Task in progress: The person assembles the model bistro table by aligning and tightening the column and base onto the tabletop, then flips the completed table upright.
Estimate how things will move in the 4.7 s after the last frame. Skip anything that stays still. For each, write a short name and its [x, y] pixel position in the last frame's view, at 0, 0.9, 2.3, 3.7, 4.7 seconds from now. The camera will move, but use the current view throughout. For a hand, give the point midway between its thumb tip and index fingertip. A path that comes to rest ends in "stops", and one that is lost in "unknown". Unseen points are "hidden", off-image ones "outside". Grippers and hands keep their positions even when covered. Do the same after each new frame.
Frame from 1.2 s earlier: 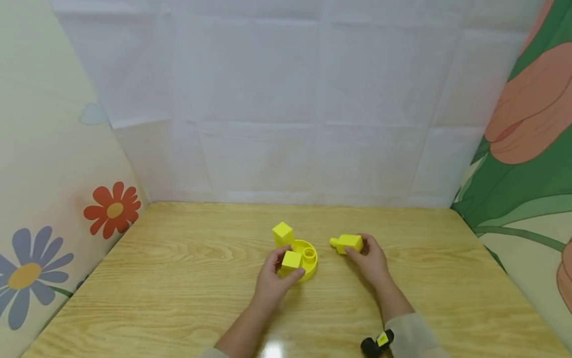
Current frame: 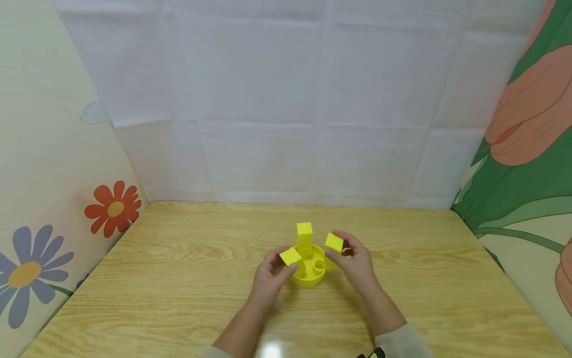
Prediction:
yellow square table leg: [333, 249] [318, 253] [320, 253] [325, 255] [324, 261]
right hand: [310, 239] [295, 243] [298, 241] [307, 243] [307, 253]

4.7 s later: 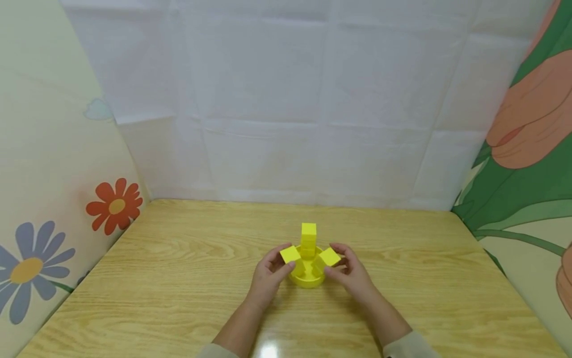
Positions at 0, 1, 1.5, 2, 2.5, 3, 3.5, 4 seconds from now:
right hand: [308, 253] [309, 256] [297, 254] [300, 248] [300, 248] [299, 242] [308, 245] [307, 247]

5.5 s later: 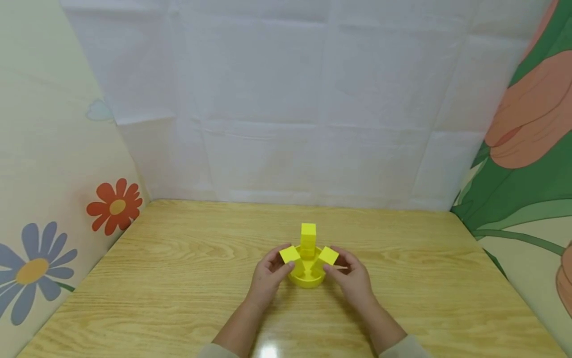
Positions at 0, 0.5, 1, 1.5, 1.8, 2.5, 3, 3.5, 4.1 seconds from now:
yellow round tabletop with two attached legs: [307, 267] [308, 268] [307, 268] [307, 268] [306, 263] [302, 250] [302, 251] [305, 247] [310, 243]
yellow square table leg: [325, 261] [325, 261] [324, 261] [324, 262] [328, 258] [333, 257] [327, 265] [322, 276] [327, 265]
left hand: [274, 252] [274, 252] [274, 251] [274, 251] [270, 248] [281, 251] [277, 252] [286, 245] [284, 237]
right hand: [308, 253] [308, 254] [303, 257] [301, 259] [305, 254] [314, 250] [318, 240] [297, 235] [306, 239]

